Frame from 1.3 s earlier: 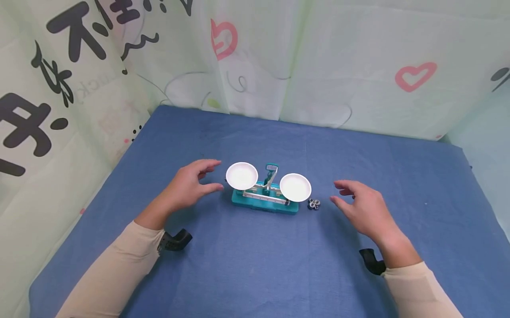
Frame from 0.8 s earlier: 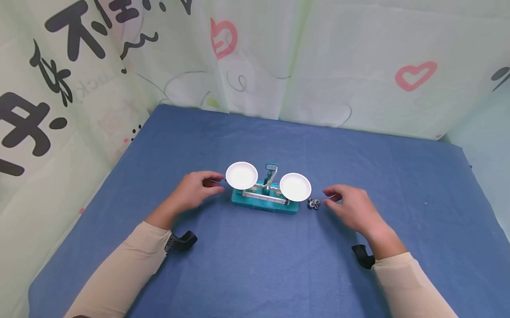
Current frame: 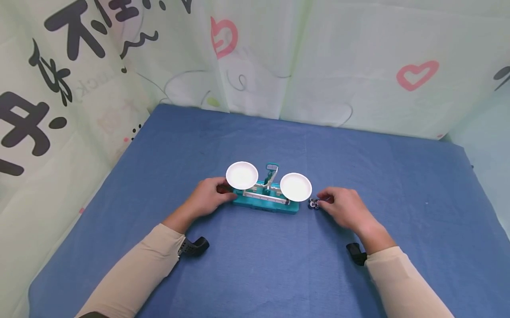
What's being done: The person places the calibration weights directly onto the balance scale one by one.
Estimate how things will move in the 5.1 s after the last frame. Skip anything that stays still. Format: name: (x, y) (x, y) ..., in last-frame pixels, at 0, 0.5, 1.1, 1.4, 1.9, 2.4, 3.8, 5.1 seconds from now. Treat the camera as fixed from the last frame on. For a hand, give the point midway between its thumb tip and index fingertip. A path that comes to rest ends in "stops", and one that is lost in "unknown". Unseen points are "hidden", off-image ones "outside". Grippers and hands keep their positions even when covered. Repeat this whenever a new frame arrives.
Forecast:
medium steel calibration weight: (317, 202) (317, 202) (318, 199) (318, 199) (320, 184) (301, 180) (289, 184) (289, 184)
right hand: (323, 199) (322, 200) (323, 197) (323, 197) (326, 184) (308, 180) (316, 176) (323, 204)

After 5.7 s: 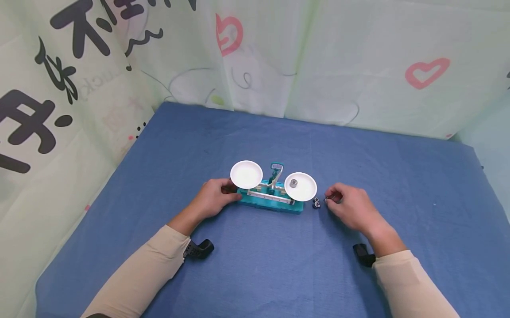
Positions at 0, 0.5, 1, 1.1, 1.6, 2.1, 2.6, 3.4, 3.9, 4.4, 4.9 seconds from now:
tiny steel calibration weight: (325, 199) (325, 187) (316, 179) (313, 179) (302, 180) (298, 181) stops
small steel calibration weight: (316, 201) (316, 201) (316, 201) (316, 201) (316, 201) (316, 201) (316, 201) (316, 201) (317, 199) (317, 197) (320, 188)
right hand: (332, 198) (333, 186) (324, 180) (322, 179) (311, 179) (306, 179) (306, 179) (327, 193) (323, 194) (321, 195) (326, 188)

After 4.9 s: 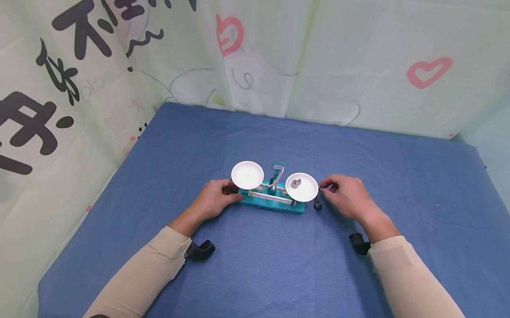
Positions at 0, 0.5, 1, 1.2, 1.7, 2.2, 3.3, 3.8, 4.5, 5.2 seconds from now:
small steel calibration weight: (322, 188) (324, 178) (308, 181) (306, 181) stops
medium steel calibration weight: (318, 205) (318, 205) (318, 205) (318, 205) (318, 205) (318, 205) (318, 205) (318, 203) (327, 186) (308, 185)
right hand: (327, 189) (330, 178) (315, 180) (313, 181) (315, 179) (328, 186) (323, 205) (324, 203) (332, 187) (314, 187)

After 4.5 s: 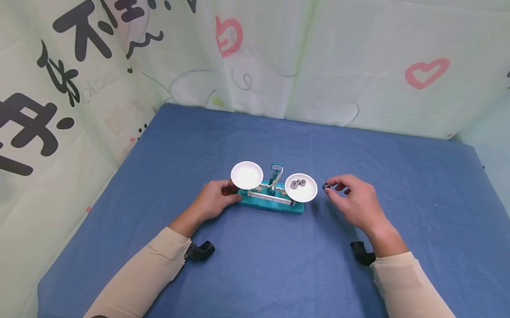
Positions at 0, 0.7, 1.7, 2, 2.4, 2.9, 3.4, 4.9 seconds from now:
medium steel calibration weight: (326, 186) (307, 186) (302, 187) stops
large steel calibration weight: (370, 212) (370, 212) (370, 212) (370, 212) (370, 212) (370, 212) (371, 212) (349, 196)
right hand: (332, 187) (313, 187) (310, 188) (316, 186) (340, 191) (358, 205) (367, 210) (352, 197)

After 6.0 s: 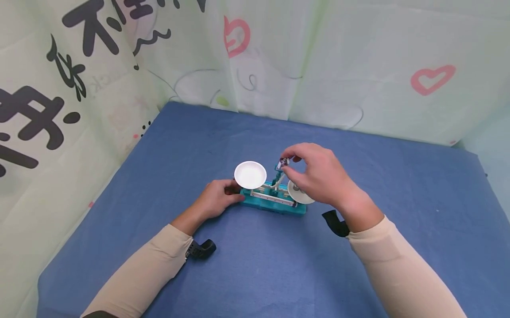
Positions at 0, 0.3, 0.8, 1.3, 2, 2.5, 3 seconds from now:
large steel calibration weight: (284, 163) (266, 163) (254, 168) (252, 170) (250, 171) stops
right hand: (289, 165) (270, 166) (259, 170) (258, 172) (256, 172) (259, 168) (292, 168)

